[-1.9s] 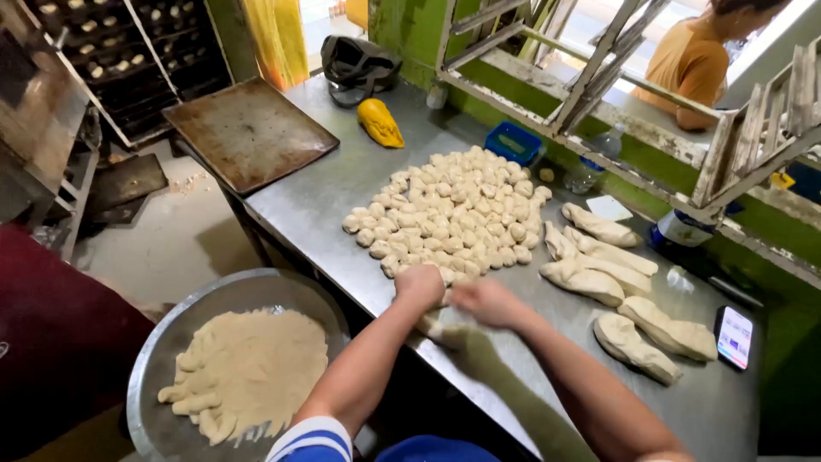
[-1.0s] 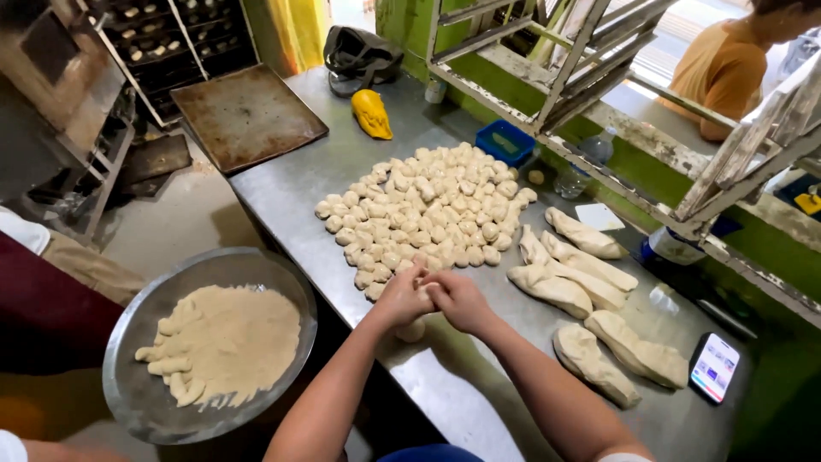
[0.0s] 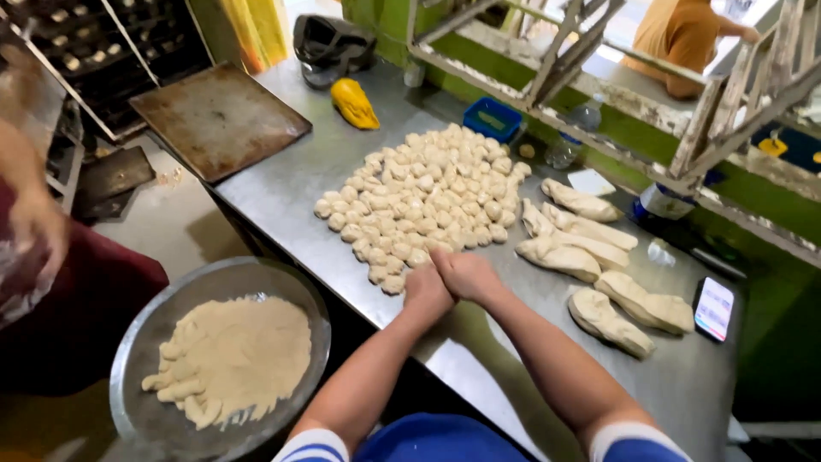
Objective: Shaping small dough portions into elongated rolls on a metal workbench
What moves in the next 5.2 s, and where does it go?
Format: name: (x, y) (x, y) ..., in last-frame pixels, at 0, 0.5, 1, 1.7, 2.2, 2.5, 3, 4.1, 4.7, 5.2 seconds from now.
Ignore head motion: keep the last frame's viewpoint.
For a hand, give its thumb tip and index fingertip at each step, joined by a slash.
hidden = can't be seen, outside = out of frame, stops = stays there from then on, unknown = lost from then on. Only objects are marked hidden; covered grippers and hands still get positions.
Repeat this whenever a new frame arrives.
dough strip: (428, 269) (442, 277) hidden hidden (430, 258) (417, 263) (395, 271) hidden hidden hidden
dough log: (608, 322) (608, 322) (608, 322) (608, 322) (608, 322) (608, 322) (608, 322) (548, 335) (531, 316) (521, 316)
left hand: (452, 276)/(442, 275) (460, 289)/(438, 258) (449, 270)/(440, 271) (434, 273)/(430, 280) (448, 287)/(423, 263) (428, 272)/(424, 266) (401, 258)/(412, 261) (522, 332)/(540, 312) (532, 292)/(549, 263) (523, 283)/(521, 250)
right hand: (430, 252)/(443, 274) (450, 279)/(442, 268) (440, 240)/(449, 268) (425, 245)/(420, 258) (428, 258)/(425, 233) (430, 241)/(429, 259) (406, 248)/(406, 261) (581, 325)/(562, 344) (545, 287)/(576, 272) (529, 305)/(553, 287)

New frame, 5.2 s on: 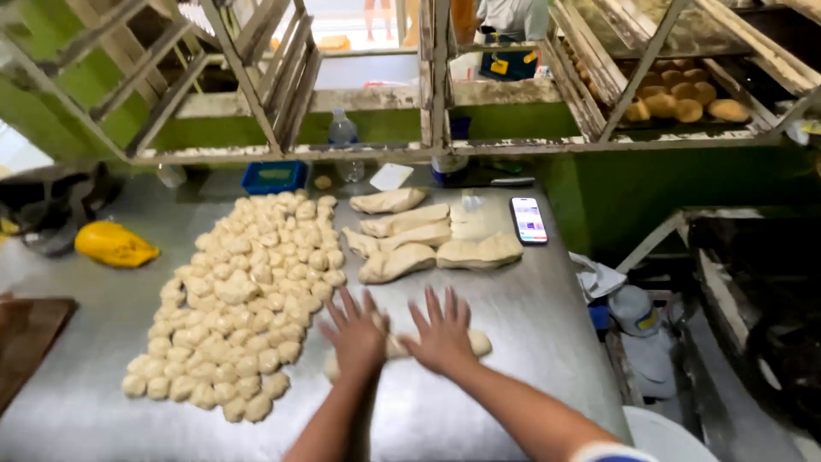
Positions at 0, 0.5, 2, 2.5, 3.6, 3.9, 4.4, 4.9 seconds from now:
dough log: (403, 348) (423, 389) (328, 399) (336, 403) (330, 397) (323, 400) (336, 410) (319, 356)
left hand: (386, 317)/(365, 290) (398, 406)/(386, 416) (322, 350)/(308, 322) (320, 354)/(294, 348) (334, 365)/(324, 347) (301, 341)/(299, 347) (335, 350)/(327, 352) (334, 372)/(323, 355)
right hand: (400, 337)/(411, 302) (501, 383)/(483, 354) (310, 339)/(293, 339) (309, 368)/(312, 363) (308, 340)/(300, 339) (310, 387)/(342, 399) (290, 348)/(315, 351) (327, 348)/(309, 346)

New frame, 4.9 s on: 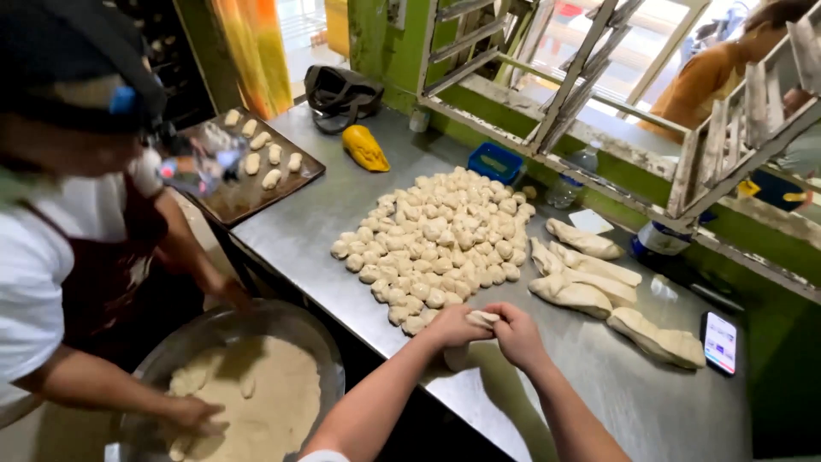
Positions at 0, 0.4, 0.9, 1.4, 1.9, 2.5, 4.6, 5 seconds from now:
dough log: (480, 321) (452, 367) (471, 340) (444, 330) (448, 334) (453, 339) hidden hidden
dough log: (657, 339) (657, 339) (657, 339) (657, 339) (657, 339) (657, 339) (658, 324) (546, 376)
left hand: (495, 340)/(481, 323) (468, 326)/(460, 324) (486, 357)/(473, 341) (449, 339)/(425, 332) (459, 348)/(456, 350) (476, 358)/(437, 303) (461, 390)/(453, 376) (513, 367)/(524, 362)
right hand: (498, 319)/(482, 307) (481, 354)/(492, 380) (478, 326)/(464, 324) (453, 324)/(451, 326) (456, 320)/(453, 336) (453, 338)/(456, 348) (648, 322)/(654, 326) (578, 401)/(588, 388)

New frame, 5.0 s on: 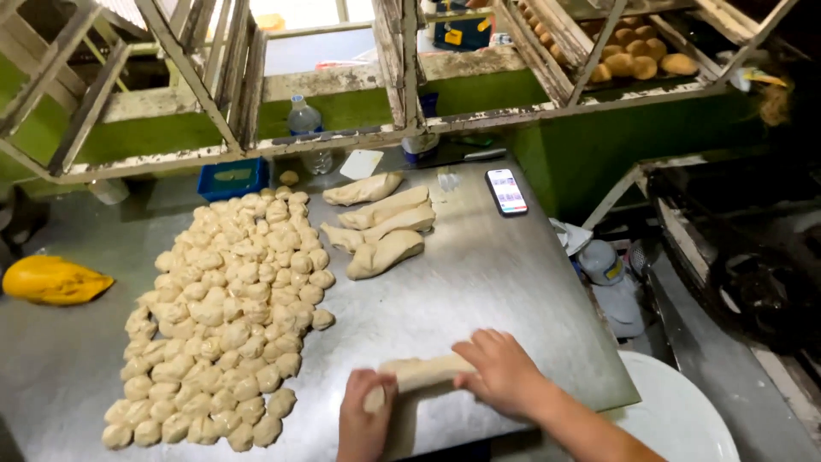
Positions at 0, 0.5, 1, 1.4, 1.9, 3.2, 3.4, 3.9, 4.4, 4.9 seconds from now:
dough log: (421, 373) (432, 321) (457, 366) (429, 316) (440, 357) (436, 378) (445, 363) (393, 426) (370, 427) (362, 428)
left hand: (390, 394)/(396, 379) (421, 300)/(402, 276) (443, 382)/(430, 361) (383, 324)/(367, 308) (351, 384)/(332, 366) (440, 347)/(408, 311) (473, 346)/(449, 329) (463, 343)/(447, 328) (365, 357)/(359, 359) (309, 368)/(304, 383)
right hand: (452, 387)/(456, 353) (424, 297)/(435, 261) (487, 376)/(480, 338) (468, 265)/(472, 237) (529, 307)/(529, 283) (470, 297)/(460, 295) (456, 310)/(450, 312) (446, 343)/(442, 324) (338, 373)/(342, 353) (308, 390)/(325, 380)

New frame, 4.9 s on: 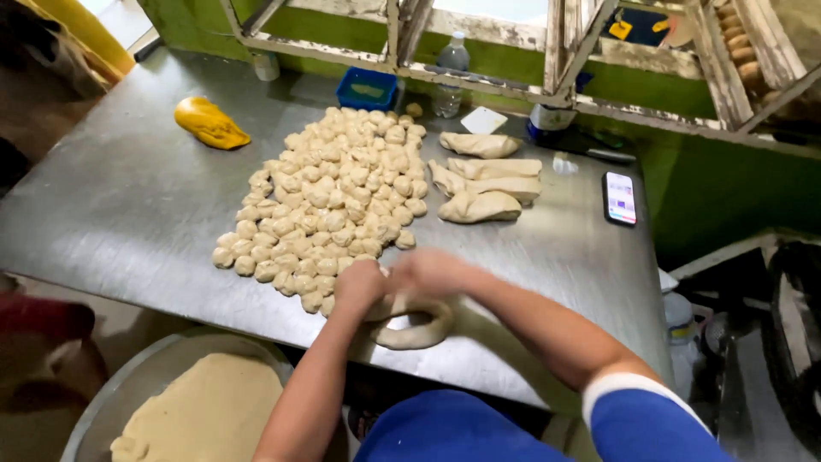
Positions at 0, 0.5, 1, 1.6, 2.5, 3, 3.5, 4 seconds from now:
dough log: (416, 332) (436, 323) (423, 319) (405, 328) (407, 331) (401, 333) (399, 329) (399, 320)
left hand: (392, 264)/(378, 277) (432, 264)/(424, 260) (422, 271)/(396, 223) (383, 265)/(377, 268) (376, 264)/(369, 266) (401, 281)/(398, 269) (383, 272)/(372, 280) (403, 285)/(374, 306)
right hand: (393, 276)/(405, 278) (417, 253)/(415, 255) (400, 254)/(396, 241) (388, 294)/(385, 293) (406, 282)/(401, 284) (389, 261)/(389, 262) (392, 308)/(401, 312) (465, 270)/(455, 264)

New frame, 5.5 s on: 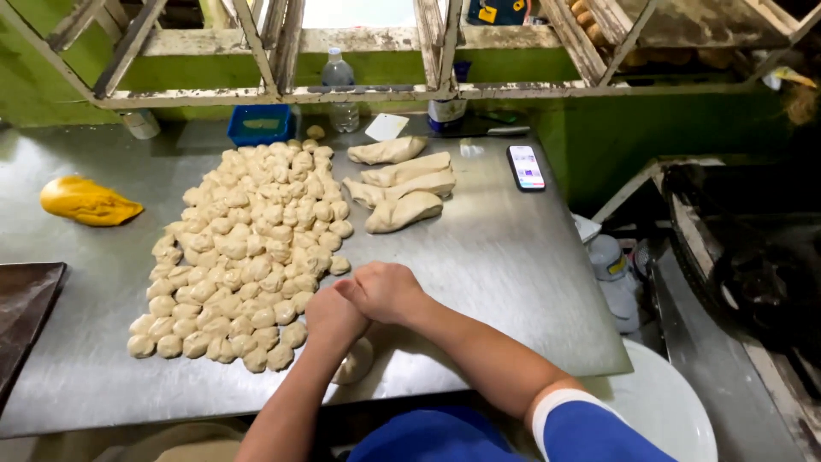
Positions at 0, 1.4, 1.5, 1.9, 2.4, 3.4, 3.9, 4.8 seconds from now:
dough log: (355, 361) (326, 363) (299, 363) (332, 360) hidden hidden (297, 329) hidden
left hand: (362, 293)/(357, 304) (321, 310)/(316, 317) (311, 302)/(299, 313) (342, 312)/(323, 277) (343, 316)/(336, 323) (338, 327)/(331, 330) (321, 330)/(275, 306) (272, 359)/(277, 359)
right hand: (335, 283)/(363, 292) (300, 324)/(319, 327) (284, 385)/(292, 380) (330, 305)/(325, 303) (339, 312)/(368, 316) (302, 317)/(330, 323) (262, 269)/(259, 241) (246, 359)/(284, 356)

